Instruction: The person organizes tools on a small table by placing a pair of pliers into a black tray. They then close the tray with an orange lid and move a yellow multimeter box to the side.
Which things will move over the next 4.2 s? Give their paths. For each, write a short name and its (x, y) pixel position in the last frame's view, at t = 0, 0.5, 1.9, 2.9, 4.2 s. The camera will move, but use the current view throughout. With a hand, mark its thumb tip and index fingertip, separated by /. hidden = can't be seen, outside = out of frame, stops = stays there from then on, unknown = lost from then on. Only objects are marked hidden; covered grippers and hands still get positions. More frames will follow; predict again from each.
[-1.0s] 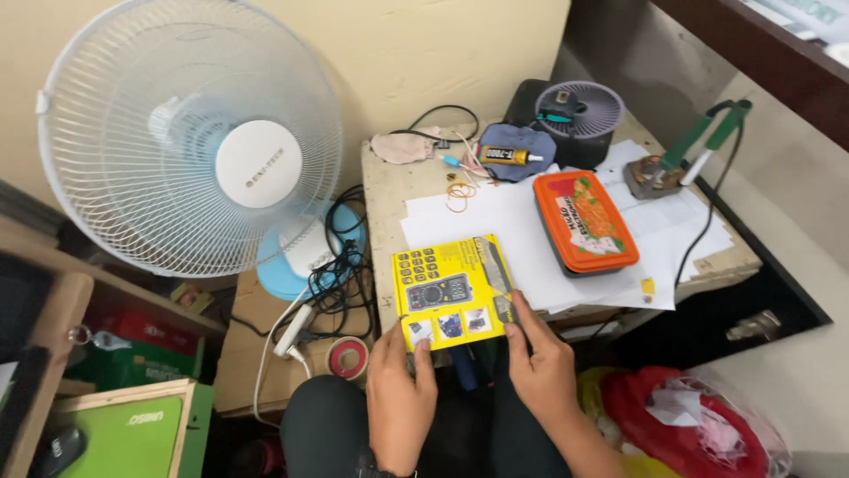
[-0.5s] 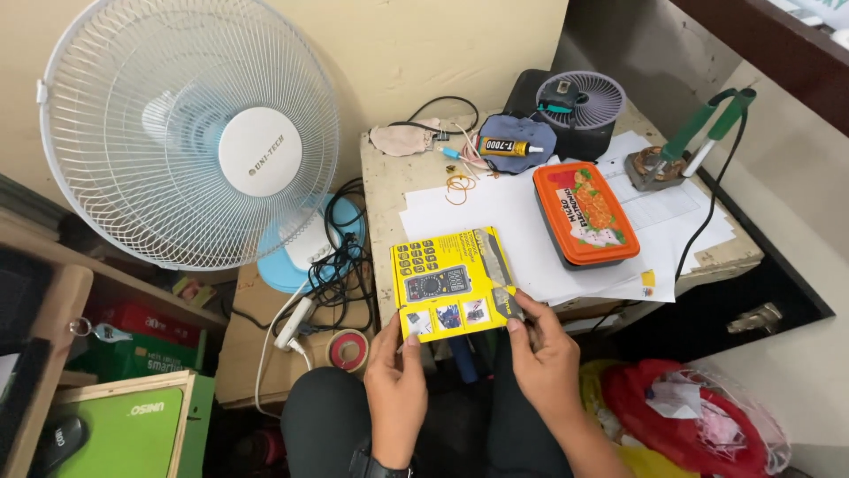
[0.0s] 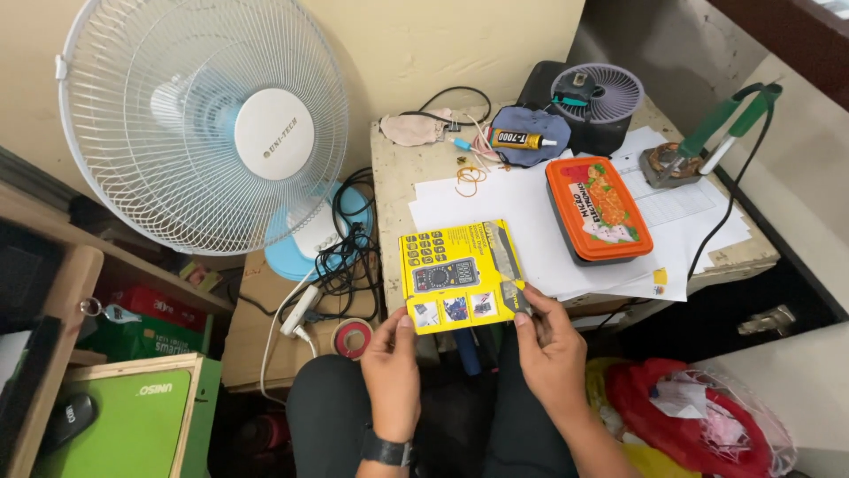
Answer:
yellow multimeter box: (460, 275) (458, 267) (430, 202) (411, 165) (411, 165)
left hand: (407, 321)/(404, 309) (421, 322)/(408, 274) (440, 253)/(406, 182) (488, 326)/(488, 280) (465, 319)/(487, 280)
right hand: (521, 319)/(525, 292) (510, 299)/(518, 266) (515, 282)/(523, 254) (586, 253)/(613, 213) (571, 266)/(604, 223)

